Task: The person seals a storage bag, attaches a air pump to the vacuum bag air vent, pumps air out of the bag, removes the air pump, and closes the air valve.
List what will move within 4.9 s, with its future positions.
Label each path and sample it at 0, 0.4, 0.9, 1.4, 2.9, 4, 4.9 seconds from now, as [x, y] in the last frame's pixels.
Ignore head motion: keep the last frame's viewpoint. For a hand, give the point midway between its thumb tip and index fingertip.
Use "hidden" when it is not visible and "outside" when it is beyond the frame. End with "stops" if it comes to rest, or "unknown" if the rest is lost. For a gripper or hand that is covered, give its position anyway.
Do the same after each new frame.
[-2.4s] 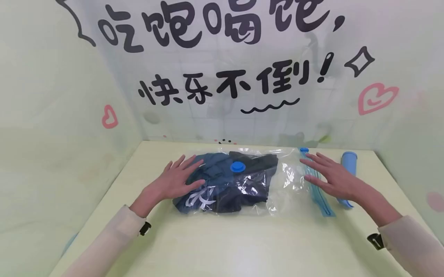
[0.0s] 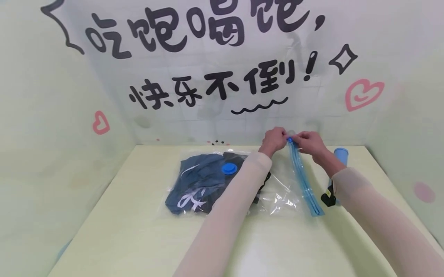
small blue zipper slider clip: [290, 140] [293, 144] [298, 149] [298, 150] [299, 172] [296, 198] [298, 183]
left hand: [281, 138] [284, 142] [289, 144] [289, 145] [287, 148] [282, 138] [291, 170]
right hand: [285, 138] [287, 144] [292, 151] [286, 151] [290, 173] [286, 199] [292, 185]

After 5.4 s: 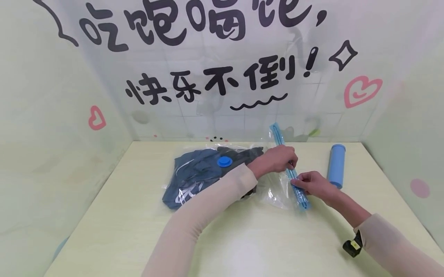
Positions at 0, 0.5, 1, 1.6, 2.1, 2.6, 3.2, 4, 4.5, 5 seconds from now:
small blue zipper slider clip: [295, 183] [299, 198] [302, 200] [308, 210] [312, 216] [310, 216] hidden hidden hidden hidden
left hand: [285, 169] [284, 168] [284, 163] [246, 184] [216, 186] [215, 178] [217, 172] [217, 174] unknown
right hand: [287, 185] [290, 200] [291, 199] [302, 209] [306, 213] [278, 187] [220, 161] [220, 164] stops

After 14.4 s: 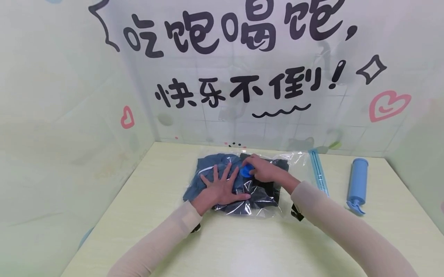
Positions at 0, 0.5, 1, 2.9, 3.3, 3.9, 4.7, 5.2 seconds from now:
blue hand air pump: [358, 185] [358, 185] [358, 185] [349, 175] [339, 165] [304, 159] [281, 173] [271, 177]
round blue valve cap: [247, 170] [272, 156] [327, 160] [330, 174] stops
right hand: [240, 169] [264, 156] [318, 160] [338, 172] [327, 162] [292, 159] [271, 174] [260, 171]

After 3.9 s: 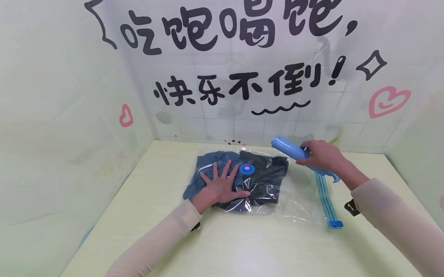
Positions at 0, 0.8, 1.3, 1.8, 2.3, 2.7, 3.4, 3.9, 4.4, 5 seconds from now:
blue hand air pump: [303, 157] [280, 171] [271, 175] [269, 176] [267, 177] [263, 179] [259, 137] [250, 144] [248, 146] [248, 147]
right hand: [292, 157] [270, 172] [260, 169] [250, 169] [256, 177] [253, 184] [252, 137] [241, 141] [238, 144] [235, 140]

